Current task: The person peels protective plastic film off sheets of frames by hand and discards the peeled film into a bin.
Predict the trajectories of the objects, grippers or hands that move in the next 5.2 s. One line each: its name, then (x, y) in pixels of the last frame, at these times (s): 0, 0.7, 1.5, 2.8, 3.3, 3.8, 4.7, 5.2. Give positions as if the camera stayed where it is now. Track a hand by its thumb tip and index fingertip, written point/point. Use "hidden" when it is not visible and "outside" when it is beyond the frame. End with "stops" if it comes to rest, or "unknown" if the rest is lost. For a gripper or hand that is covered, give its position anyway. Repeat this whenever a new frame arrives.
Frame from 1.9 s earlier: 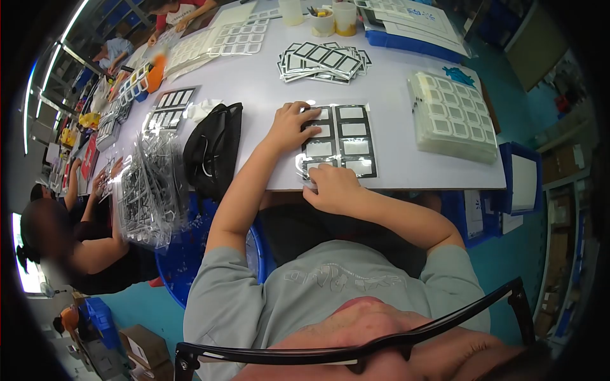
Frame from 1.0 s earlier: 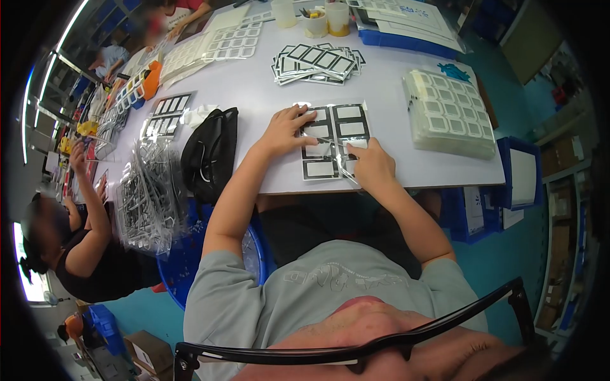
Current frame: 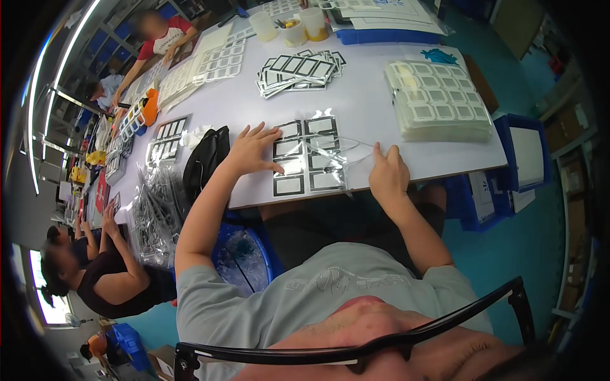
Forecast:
black four-window frame strip: (289, 157) (308, 141) (295, 144) (278, 145) stops
black four-window frame strip: (324, 152) (331, 157) (323, 160) (321, 165) (326, 169) (329, 171) (322, 169) (308, 168)
clear plastic film: (341, 154) (341, 151) (352, 154) (354, 147) (356, 153) (358, 154) (441, 145) (110, 204)
left hand: (281, 173)/(281, 131) (318, 167)/(303, 118) (314, 176)/(311, 132) (303, 176)/(293, 135) (308, 183)/(326, 130) (318, 173)/(326, 142) (314, 170)/(327, 143) (316, 218)/(318, 176)
right hand: (379, 163)/(378, 145) (368, 164)/(360, 152) (394, 159)/(387, 144) (399, 156)/(384, 142) (398, 155)/(386, 141) (405, 157)/(393, 140) (494, 143)/(499, 131) (123, 160)/(109, 167)

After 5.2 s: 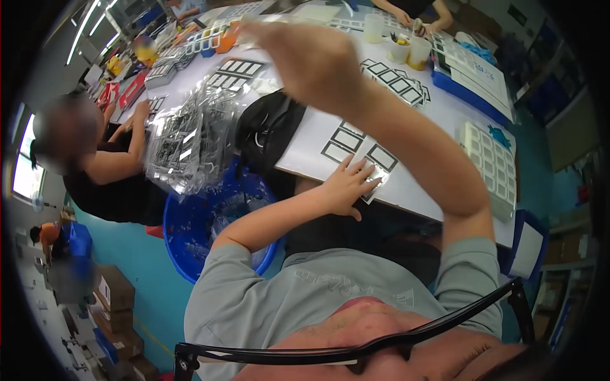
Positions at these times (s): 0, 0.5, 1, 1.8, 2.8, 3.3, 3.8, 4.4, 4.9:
black four-window frame strip: (347, 136) (347, 136) (350, 141) (393, 78) hidden hidden hidden hidden hidden
black four-window frame strip: (375, 170) (354, 177) (359, 148) (397, 76) (391, 84) stops
clear plastic film: (214, 81) (204, 124) hidden hidden hidden hidden hidden hidden hidden
black four-window frame strip: (232, 74) (232, 74) (232, 74) (232, 74) (325, 105) (390, 136) (389, 161) (377, 150) (378, 148)
black four-window frame strip: (243, 76) (243, 76) (243, 76) (243, 76) (326, 125) (381, 166) (415, 172) (409, 159) (409, 154)
clear plastic film: (237, 75) (237, 75) (237, 75) (237, 75) (325, 115) (385, 151) (401, 167) (394, 154) (395, 150)
left hand: (357, 215)/(379, 180) (347, 162)/(358, 149) (350, 189)/(364, 160) (282, 69)/(281, 65) (313, 7)/(310, 9) (397, 161)/(402, 151) (389, 159)/(396, 142) (377, 150)/(377, 124) (375, 144)/(375, 122)
right hand: (267, 50)/(252, 43) (256, 132)/(240, 123) (379, 162)/(387, 143) (398, 94)/(402, 77) (398, 127)/(407, 113) (449, 179)/(457, 160) (352, 214)/(363, 195) (357, 183)/(359, 180) (390, 168)/(379, 163)

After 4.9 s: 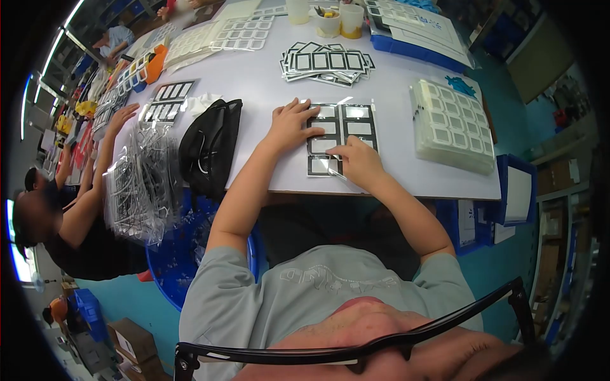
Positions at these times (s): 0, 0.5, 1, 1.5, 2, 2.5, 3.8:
black four-window frame strip: (324, 138) (328, 138) (330, 137) (321, 140) (329, 136) (306, 143) (309, 143)
black four-window frame strip: (360, 135) (364, 137) (366, 138) (358, 143) (363, 145) (341, 156) (341, 161)
clear plastic film: (342, 136) (349, 136) (355, 138) (367, 148) (366, 148) (369, 154) (375, 154)
left hand: (321, 133)/(316, 109) (318, 158)/(319, 110) (318, 159)/(317, 97) (306, 159)/(314, 111) (342, 171)/(333, 115) (320, 182)/(324, 125) (314, 185)/(337, 135)
right hand: (343, 156)/(330, 154) (369, 152)/(358, 145) (385, 148)/(376, 143) (398, 161)/(394, 150) (388, 165)/(383, 153) (402, 163)/(397, 151) (410, 160)/(403, 148)

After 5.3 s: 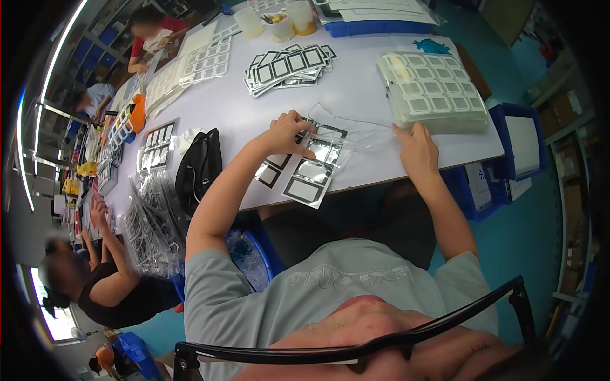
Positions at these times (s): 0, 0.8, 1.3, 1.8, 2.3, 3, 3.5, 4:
black four-window frame strip: (281, 155) (277, 153) (269, 149) (261, 169) (260, 146) (270, 14) hidden hidden
black four-window frame strip: (317, 164) (307, 148) (304, 145) (297, 158) (320, 159) (285, 9) (279, 65) (279, 65)
clear plastic film: (351, 133) (468, 88) (128, 251) hidden hidden hidden hidden hidden
left hand: (310, 159)/(311, 136) (302, 141)/(297, 117) (290, 187)/(282, 159) (265, 205)/(267, 190) (261, 185)/(266, 168) (224, 121)/(222, 121) (177, 140)/(162, 141) (175, 147)/(176, 148)
right hand: (405, 138)/(396, 128) (539, 94)/(546, 81) (135, 252)/(135, 250) (291, 175)/(287, 147) (333, 195)/(325, 183) (302, 23)/(282, 10) (277, 161)/(268, 133) (294, 152)/(287, 142)

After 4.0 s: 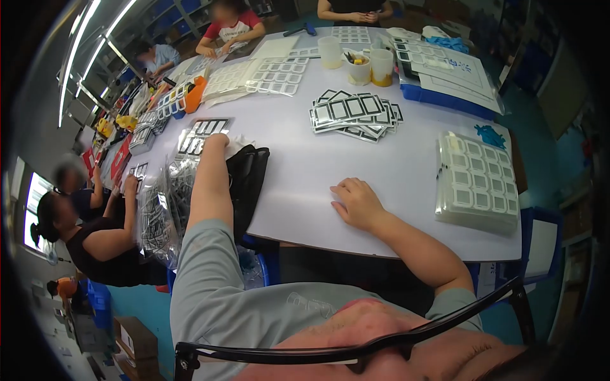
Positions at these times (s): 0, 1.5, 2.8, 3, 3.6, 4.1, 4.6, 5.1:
black four-window frame strip: (198, 136) (334, 197) (342, 205) (346, 206) (352, 210) (348, 207) (341, 206) (334, 210)
black four-window frame strip: (212, 133) (370, 212) (374, 208) (378, 208) (385, 212) (380, 221) (367, 227) (360, 233)
clear plastic film: (205, 135) (351, 204) (358, 207) (364, 207) (376, 211) (376, 216) stops
left hand: (220, 145)/(220, 146) (393, 150)/(387, 167) (344, 196)/(346, 170) (338, 213)/(347, 171) (338, 219)/(345, 159) (338, 220)/(343, 175) (347, 239)/(343, 183) (337, 243)/(348, 187)
right hand: (336, 204)/(333, 192) (319, 264)/(331, 226) (377, 219)/(364, 208) (385, 218)/(375, 209) (404, 208)/(403, 207) (403, 210)/(404, 208) (411, 209)/(414, 213) (413, 214)/(416, 216)

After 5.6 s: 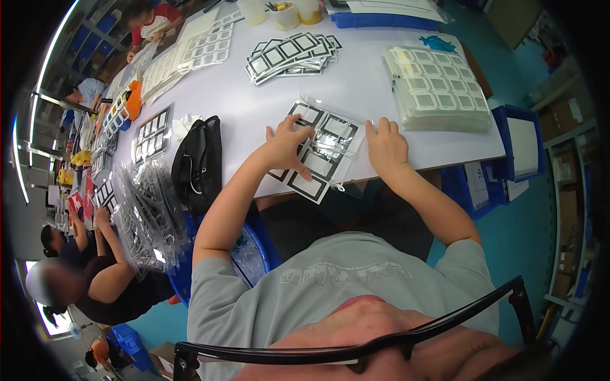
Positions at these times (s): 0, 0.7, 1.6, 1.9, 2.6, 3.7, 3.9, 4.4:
black four-window frame strip: (293, 139) (293, 141) (286, 143) (286, 143) (287, 142) (277, 136) (279, 123) (275, 145)
black four-window frame strip: (325, 156) (324, 159) (320, 159) (321, 159) (322, 159) (316, 135) (315, 121) (316, 133)
clear plastic film: (335, 141) (351, 140) (349, 134) (349, 135) (362, 112) (153, 227) (120, 252) hidden
left hand: (306, 181)/(311, 138) (304, 183)/(314, 132) (297, 176)/(314, 122) (296, 174)/(313, 126) (297, 176)/(318, 117) (310, 157)/(303, 114) (313, 149)/(301, 115) (287, 190)/(266, 154)
right hand: (373, 134)/(371, 124) (394, 127)/(395, 120) (397, 135)/(393, 119) (398, 129)/(394, 112) (427, 106)/(417, 91) unknown

